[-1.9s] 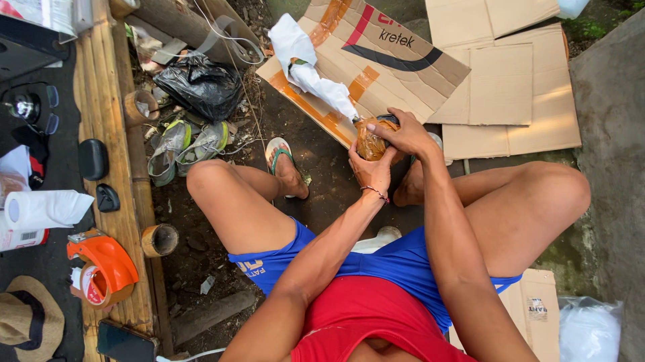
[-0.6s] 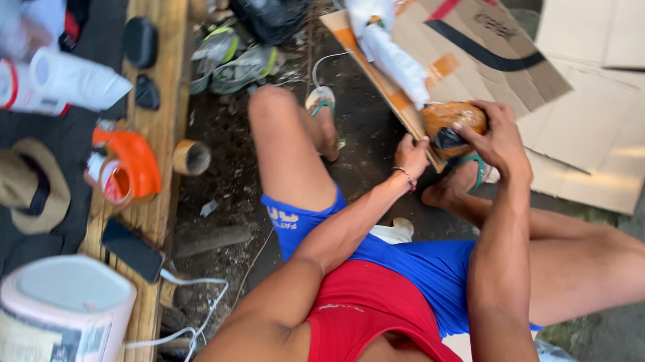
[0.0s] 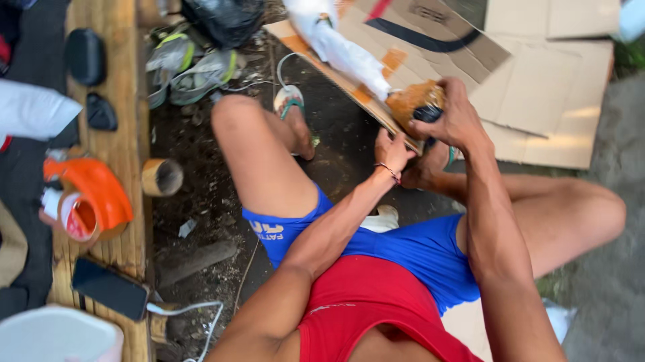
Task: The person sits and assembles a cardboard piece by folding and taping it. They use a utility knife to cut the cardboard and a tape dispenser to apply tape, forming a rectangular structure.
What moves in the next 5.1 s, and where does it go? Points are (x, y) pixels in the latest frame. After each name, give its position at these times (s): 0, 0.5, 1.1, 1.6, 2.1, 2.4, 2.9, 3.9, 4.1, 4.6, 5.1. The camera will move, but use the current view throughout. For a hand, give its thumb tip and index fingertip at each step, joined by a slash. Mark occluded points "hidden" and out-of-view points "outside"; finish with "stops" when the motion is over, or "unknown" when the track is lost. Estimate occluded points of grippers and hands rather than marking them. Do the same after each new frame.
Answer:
printed cardboard sheet with brown tape: (391, 52) (395, 52) (393, 50) (385, 45) (380, 47) (380, 45) (380, 51) (383, 62) (379, 59) (374, 56) (367, 56)
white-wrapped plant with taped root ball: (361, 65) (362, 59) (364, 51) (376, 33) (366, 23) (365, 20) (358, 24) (360, 54) (359, 55) (351, 48) (352, 37)
left hand: (407, 125)/(403, 120) (420, 135)/(417, 100) (426, 127)/(448, 85) (455, 101)/(469, 77) (451, 96)/(464, 74) (453, 98)/(471, 45) (451, 97)/(453, 64) (425, 128)/(452, 90) (422, 129)/(448, 91) (412, 118)/(439, 63) (411, 107)/(420, 55)
right hand: (414, 124)/(440, 80) (422, 111)/(440, 79) (437, 97)/(455, 63) (473, 68)/(476, 63) (447, 116)/(471, 83) (434, 122)/(466, 76) (420, 116)/(463, 73) (415, 131)/(457, 80) (416, 126)/(456, 81) (412, 128)/(457, 78) (408, 125)/(455, 76)

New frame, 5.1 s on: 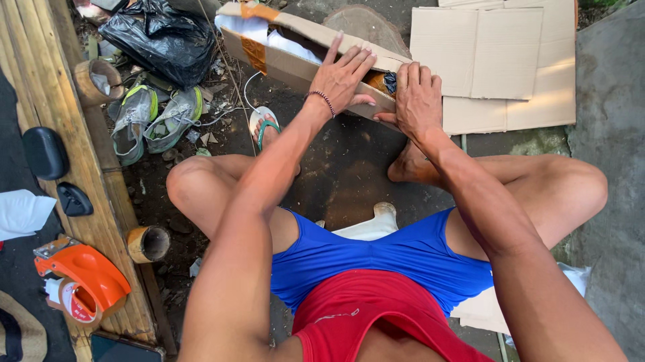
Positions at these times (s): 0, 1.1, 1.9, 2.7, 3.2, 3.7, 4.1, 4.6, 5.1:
printed cardboard sheet with brown tape: (317, 62) (346, 53) (404, 49) (416, 55) (416, 56) (401, 43) (388, 33) (313, 44) (301, 56)
white-wrapped plant with taped root ball: (297, 48) (326, 53) (402, 35) (415, 89) (408, 57) (401, 23) (388, 16) (302, 38) (284, 43)
left hand: (373, 102)/(369, 50) (387, 102)/(378, 105) (406, 105)/(355, 69) (401, 123)/(397, 76) (410, 146)/(394, 75) (399, 125)/(365, 60) (391, 121)/(356, 78) (381, 102)/(331, 101) (352, 113)/(358, 46)
right hand: (375, 121)/(408, 63) (387, 122)/(399, 74) (409, 107)/(422, 120) (409, 126)/(413, 139) (404, 121)/(414, 132) (383, 88)/(415, 74) (363, 93)/(414, 77) (340, 108)/(377, 57) (355, 104)/(371, 67)

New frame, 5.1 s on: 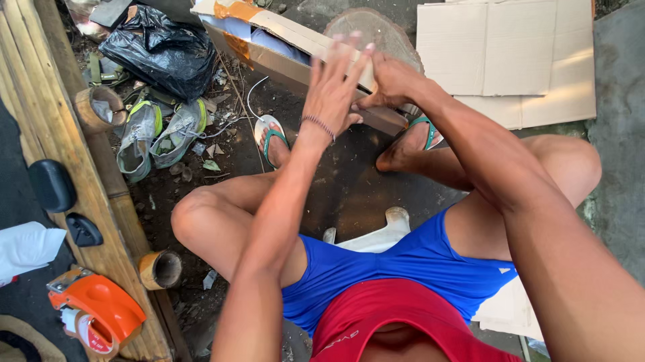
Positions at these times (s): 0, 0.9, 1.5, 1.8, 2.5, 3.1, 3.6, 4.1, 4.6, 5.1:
printed cardboard sheet with brown tape: (302, 62) (301, 57) (306, 59) (304, 61) (304, 50) (296, 55) (290, 56) (286, 52) (292, 53) (294, 60)
white-wrapped plant with taped root ball: (284, 49) (271, 39) (283, 37) (271, 37) (274, 28) (261, 34) (245, 38) (252, 29) (249, 30) (263, 43)
orange tape dispenser: (98, 308) (98, 308) (98, 308) (98, 308) (98, 308) (98, 308) (98, 308) (98, 308) (60, 276) (92, 296)
left hand: (358, 120)/(361, 51) (368, 97)/(376, 53) (299, 30)/outside outside/(212, 14) (356, 65)/(344, 16) (364, 81)/(359, 60) (351, 80)/(348, 61) (326, 140)/(313, 120) (75, 282)/(11, 324) (122, 316)/(67, 325)
right hand: (360, 108)/(375, 68) (370, 118)/(390, 52) (359, 113)/(386, 55) (357, 114)/(387, 54) (365, 110)/(397, 59) (358, 94)/(386, 52) (352, 88)/(370, 48) (343, 81)/(365, 53) (342, 85)/(367, 62) (351, 87)/(373, 46)

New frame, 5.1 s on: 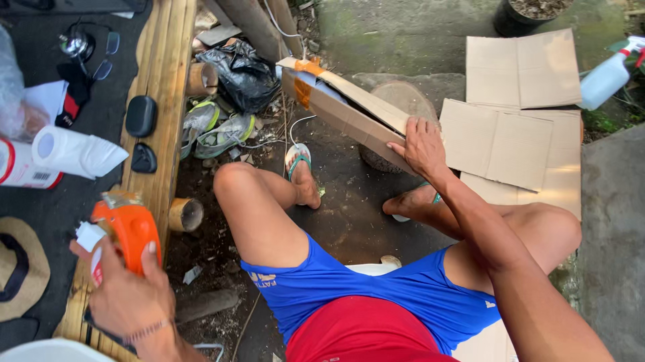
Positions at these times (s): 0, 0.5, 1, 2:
printed cardboard sheet with brown tape: (351, 113) (367, 120) (353, 112) (353, 111)
white-wrapped plant with taped root ball: (333, 95) (317, 86) (340, 103) (338, 100)
orange tape dispenser: (127, 233) (347, 120) (411, 111) (397, 130)
left hand: (154, 252)/(110, 241) (353, 152)/(332, 108) (401, 136)/(402, 109) (382, 140)/(393, 118)

